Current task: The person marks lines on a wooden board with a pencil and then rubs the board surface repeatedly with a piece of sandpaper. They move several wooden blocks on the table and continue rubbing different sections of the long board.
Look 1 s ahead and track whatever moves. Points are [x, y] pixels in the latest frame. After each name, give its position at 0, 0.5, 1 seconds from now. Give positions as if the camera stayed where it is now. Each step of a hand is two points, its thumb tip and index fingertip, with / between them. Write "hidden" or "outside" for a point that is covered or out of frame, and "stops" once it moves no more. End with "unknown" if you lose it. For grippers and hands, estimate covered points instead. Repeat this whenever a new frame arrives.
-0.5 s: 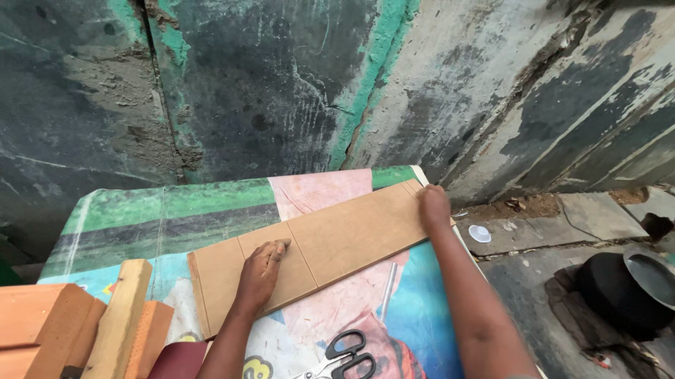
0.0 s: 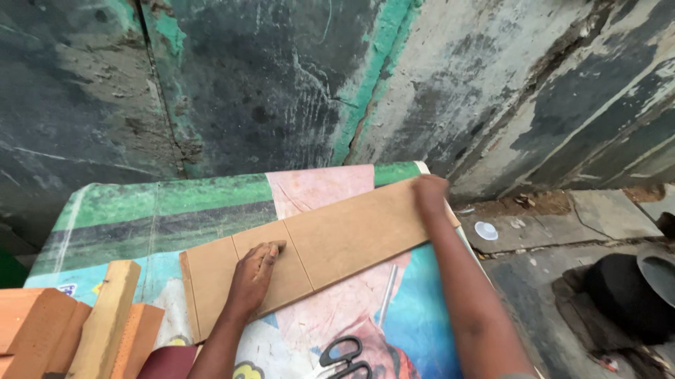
small piece of dark sandpaper: hidden [326, 229] [378, 206]
left hand: [274, 249]/[281, 245] [304, 271]/[290, 240] [311, 298]/[292, 251]
right hand: [418, 185]/[418, 186] [333, 231]/[323, 227] [380, 198]/[377, 200]

